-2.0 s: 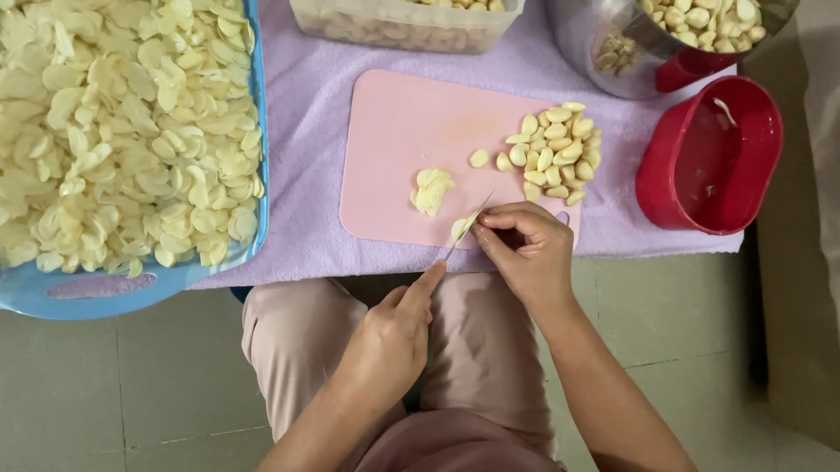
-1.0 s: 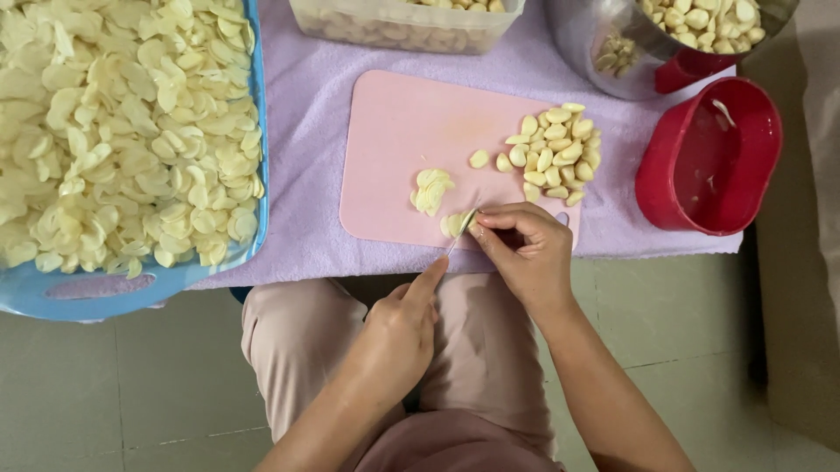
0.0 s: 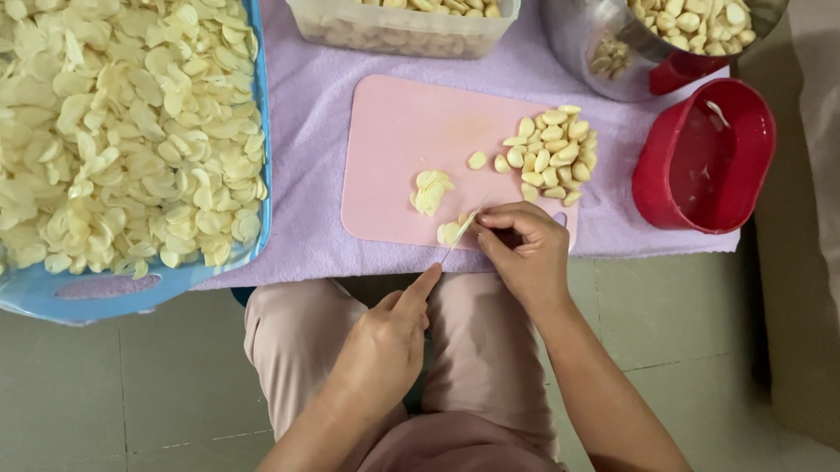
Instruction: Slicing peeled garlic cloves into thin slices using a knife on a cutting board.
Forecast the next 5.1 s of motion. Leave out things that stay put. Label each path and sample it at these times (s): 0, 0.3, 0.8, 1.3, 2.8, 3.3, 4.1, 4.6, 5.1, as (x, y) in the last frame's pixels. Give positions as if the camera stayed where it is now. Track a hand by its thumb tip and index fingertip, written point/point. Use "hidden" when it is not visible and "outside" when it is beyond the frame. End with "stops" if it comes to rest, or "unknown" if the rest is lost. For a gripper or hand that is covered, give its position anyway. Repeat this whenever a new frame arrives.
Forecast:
left hand: (408, 324)/(434, 268) (408, 322)/(432, 270) (406, 326)/(431, 270) (417, 318)/(439, 262) (410, 325)/(434, 268) (407, 329)/(431, 274) (420, 315)/(437, 264) (422, 314)/(436, 264) (419, 308)/(437, 257)

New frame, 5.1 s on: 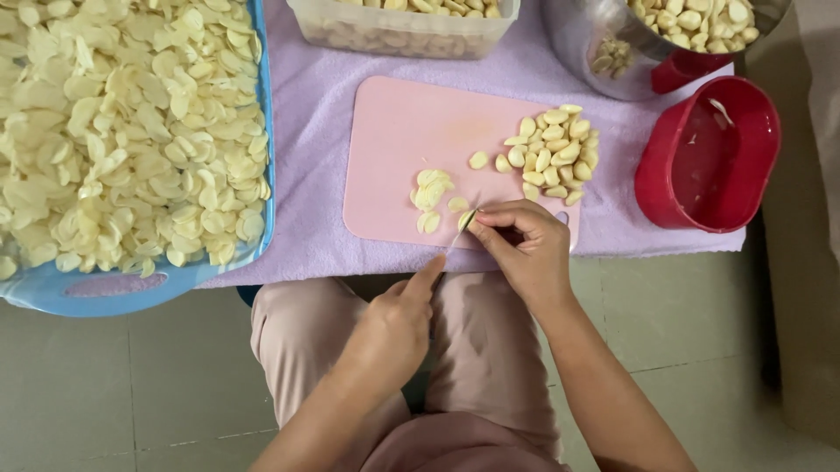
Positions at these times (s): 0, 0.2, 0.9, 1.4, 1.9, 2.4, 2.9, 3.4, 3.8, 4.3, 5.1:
left hand: (420, 306)/(437, 256) (408, 305)/(430, 256) (410, 327)/(434, 270) (414, 322)/(437, 267) (413, 322)/(438, 268) (428, 311)/(442, 258) (423, 297)/(441, 260) (422, 299)/(435, 249) (420, 318)/(439, 265) (427, 312)/(441, 262) (413, 326)/(437, 272)

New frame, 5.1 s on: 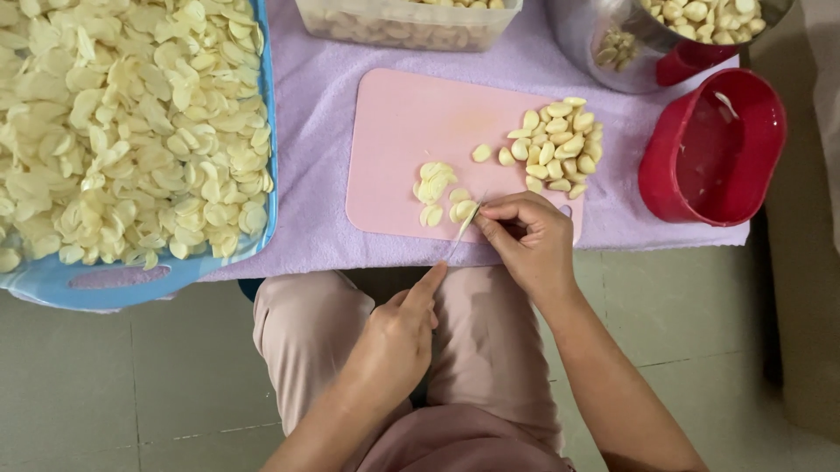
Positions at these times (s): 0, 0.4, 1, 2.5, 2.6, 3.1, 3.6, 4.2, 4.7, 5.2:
small kitchen knife: (448, 257) (448, 256) (446, 251) (453, 243) (452, 244) (448, 254) (450, 246) (449, 250) (451, 249) (455, 240)
left hand: (416, 319)/(440, 265) (417, 320)/(439, 267) (415, 312)/(438, 259) (432, 302)/(446, 249) (427, 306)/(446, 251) (417, 318)/(440, 264) (420, 304)/(438, 253) (418, 316)/(441, 261) (425, 310)/(441, 258) (434, 296)/(448, 246)

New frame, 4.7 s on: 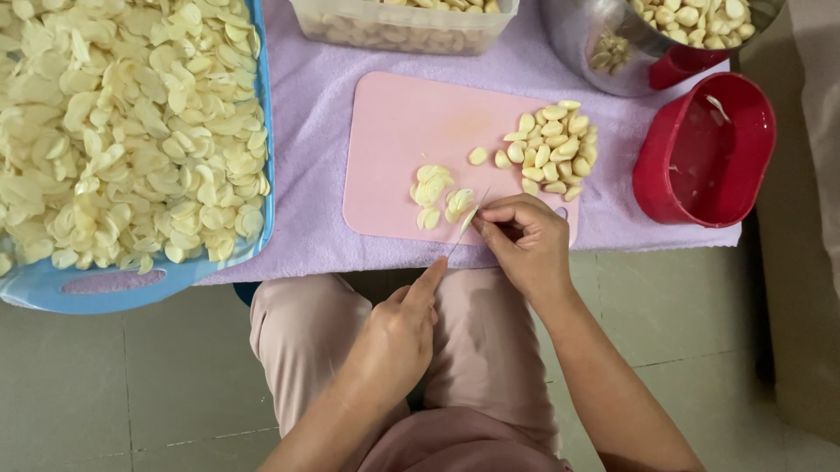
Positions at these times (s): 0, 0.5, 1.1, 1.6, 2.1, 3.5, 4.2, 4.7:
small kitchen knife: (449, 252) (452, 242) (447, 250) (447, 251) (455, 240) (435, 239) (444, 242) (444, 248)
peeled garlic clove: (514, 153) (514, 153) (514, 153) (514, 153) (514, 153) (517, 154) (468, 206) (467, 210)
left hand: (423, 312)/(439, 261) (431, 299)/(445, 248) (417, 313)/(439, 260) (421, 311)/(438, 257) (433, 293)/(446, 245) (416, 283)/(432, 243) (424, 298)/(434, 253) (420, 308)/(436, 258)
right hand: (477, 219)/(482, 217) (480, 219)/(480, 218) (477, 219)/(480, 217) (477, 217)/(481, 216) (466, 226)/(474, 223) (518, 160)/(511, 142) (476, 211)/(477, 204) (476, 209)/(475, 205)

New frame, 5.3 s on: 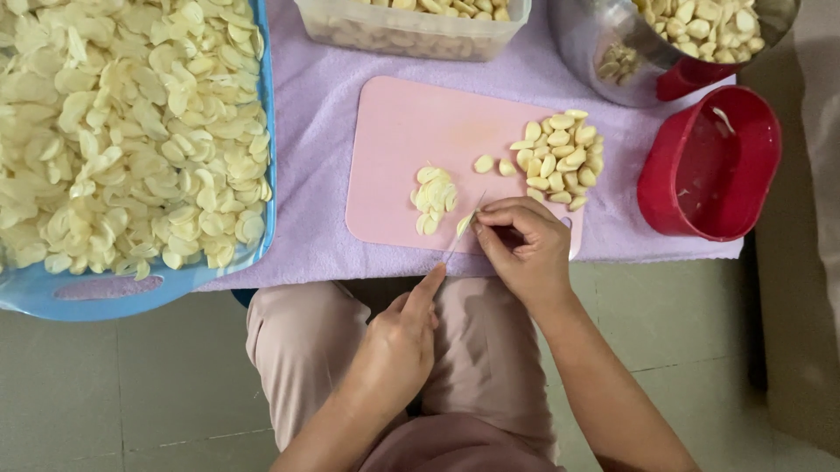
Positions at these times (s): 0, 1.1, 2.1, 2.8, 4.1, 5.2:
left hand: (419, 326)/(438, 268) (417, 308)/(440, 253) (421, 319)/(439, 266) (420, 322)/(439, 267) (419, 321)/(439, 266) (425, 306)/(446, 252)

